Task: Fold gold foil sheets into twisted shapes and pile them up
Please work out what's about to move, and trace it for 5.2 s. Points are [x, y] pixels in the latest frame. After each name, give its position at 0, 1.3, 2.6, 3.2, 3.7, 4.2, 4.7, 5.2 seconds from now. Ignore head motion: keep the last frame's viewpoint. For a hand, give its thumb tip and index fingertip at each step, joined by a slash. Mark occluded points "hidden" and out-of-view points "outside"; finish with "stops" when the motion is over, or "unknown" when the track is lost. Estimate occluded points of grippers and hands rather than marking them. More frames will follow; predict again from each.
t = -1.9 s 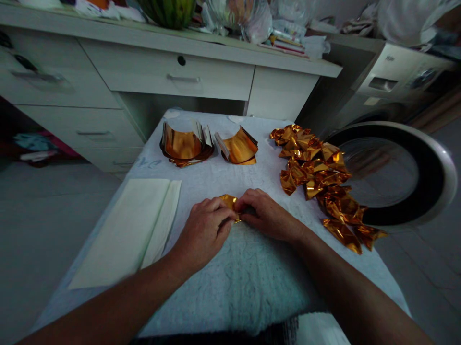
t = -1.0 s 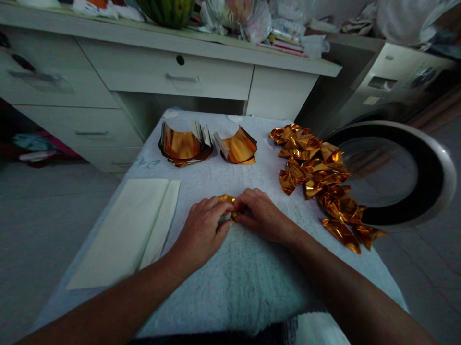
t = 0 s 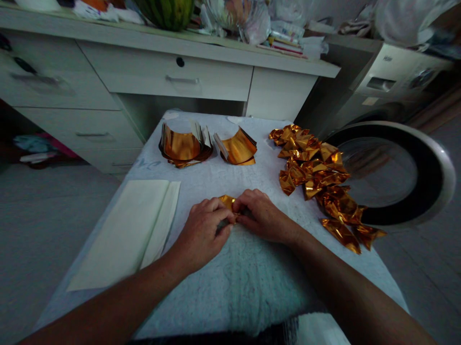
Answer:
left hand: [228, 224]/[234, 225] [227, 223]/[230, 221] [226, 225]/[234, 223] [208, 208]/[214, 208] [212, 211]/[222, 212] [212, 213]/[221, 205] [221, 222]/[225, 220] [219, 214]/[222, 216]
right hand: [235, 217]/[236, 215] [233, 218]/[236, 215] [250, 219]/[236, 216] [238, 217]/[235, 218] [239, 223]/[234, 223] [243, 217]/[240, 221] [250, 213]/[243, 216] [246, 211]/[240, 214]

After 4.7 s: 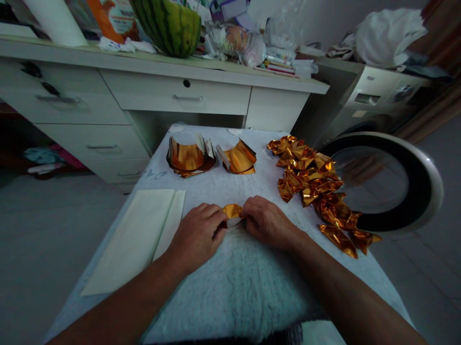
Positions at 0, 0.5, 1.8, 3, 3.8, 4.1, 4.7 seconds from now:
left hand: [224, 229]/[227, 227] [221, 221]/[224, 223] [220, 217]/[218, 223] [221, 218]/[220, 225] [219, 216]/[217, 222] stops
right hand: [251, 220]/[245, 223] [247, 218]/[241, 221] [242, 211]/[245, 217] [241, 212]/[240, 217] [237, 210]/[239, 212] stops

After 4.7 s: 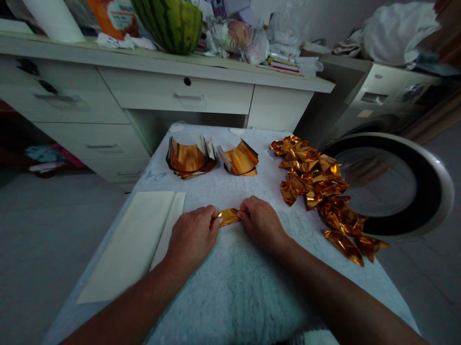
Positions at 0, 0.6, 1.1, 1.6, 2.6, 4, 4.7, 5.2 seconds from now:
left hand: [217, 219]/[215, 225] [218, 219]/[219, 219] [214, 217]/[228, 216] [221, 220]/[226, 218] [211, 225]/[227, 221] [222, 225]/[228, 218] [220, 222]/[226, 214] [216, 218]/[223, 213]
right hand: [240, 212]/[240, 215] [242, 212]/[241, 213] [235, 218]/[234, 220] [225, 220]/[233, 215] [250, 215]/[243, 207] [243, 218]/[240, 216] stops

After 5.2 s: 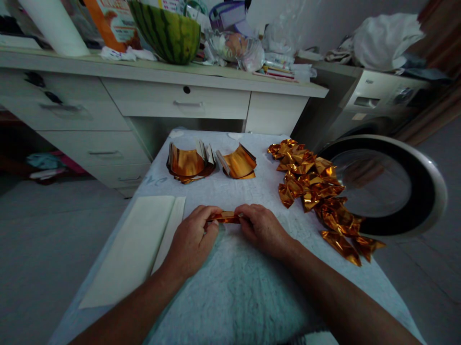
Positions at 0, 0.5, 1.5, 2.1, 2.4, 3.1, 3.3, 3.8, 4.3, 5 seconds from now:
left hand: [215, 221]/[223, 216] [216, 219]/[223, 221] [217, 220]/[224, 213] [216, 224]/[224, 215] [214, 223]/[222, 213] [216, 224]/[223, 212] [216, 221]/[223, 211] [219, 219]/[227, 213] [219, 221]/[227, 212] [226, 218]/[234, 214]

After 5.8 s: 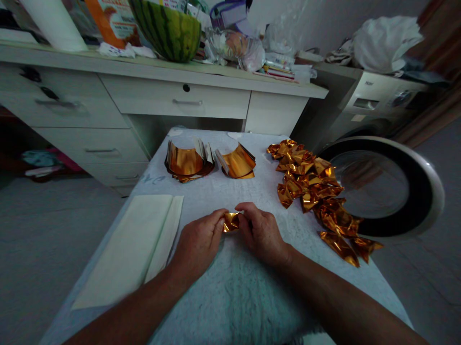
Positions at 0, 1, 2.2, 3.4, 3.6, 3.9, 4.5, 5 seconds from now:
gold foil sheet folded into an ingot shape: [231, 221] [230, 216] [318, 175] [333, 183] stops
left hand: [223, 220]/[230, 214] [216, 210]/[222, 205] [222, 216]/[220, 201] [224, 219]/[225, 206] [224, 220]/[225, 207] [223, 222]/[226, 209] stops
right hand: [241, 217]/[235, 212] [248, 216]/[238, 218] [322, 177]/[315, 174] [242, 183]/[240, 180] [230, 179]/[231, 173] [231, 173]/[230, 177] [235, 173]/[233, 177] [233, 168]/[234, 175]

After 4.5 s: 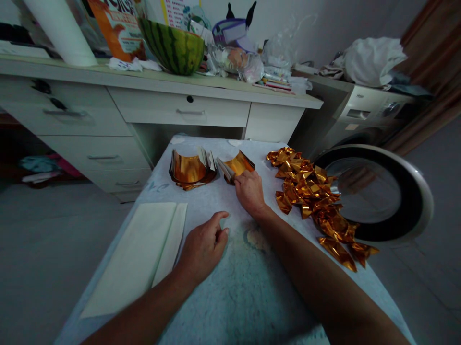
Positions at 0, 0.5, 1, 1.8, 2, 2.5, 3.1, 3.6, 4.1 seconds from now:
gold foil sheet with white backing: [238, 166] [235, 167] [248, 180] [230, 224] [230, 224] [230, 235] [232, 229] [234, 228] [235, 228]
left hand: [226, 229]/[229, 218] [225, 229]/[230, 218] [226, 227]/[224, 211] [223, 219]/[211, 198] [221, 216]/[206, 196] [218, 221]/[217, 209] [232, 239]/[236, 225] [223, 227]/[224, 221] [220, 227]/[222, 215]
right hand: [236, 180]/[234, 184] [234, 175]/[235, 182] [262, 183]/[264, 193] [254, 204]/[250, 185] [253, 213]/[241, 196] [248, 238]/[234, 228] [248, 227]/[246, 230] [245, 230]/[246, 207] [244, 227]/[245, 212]

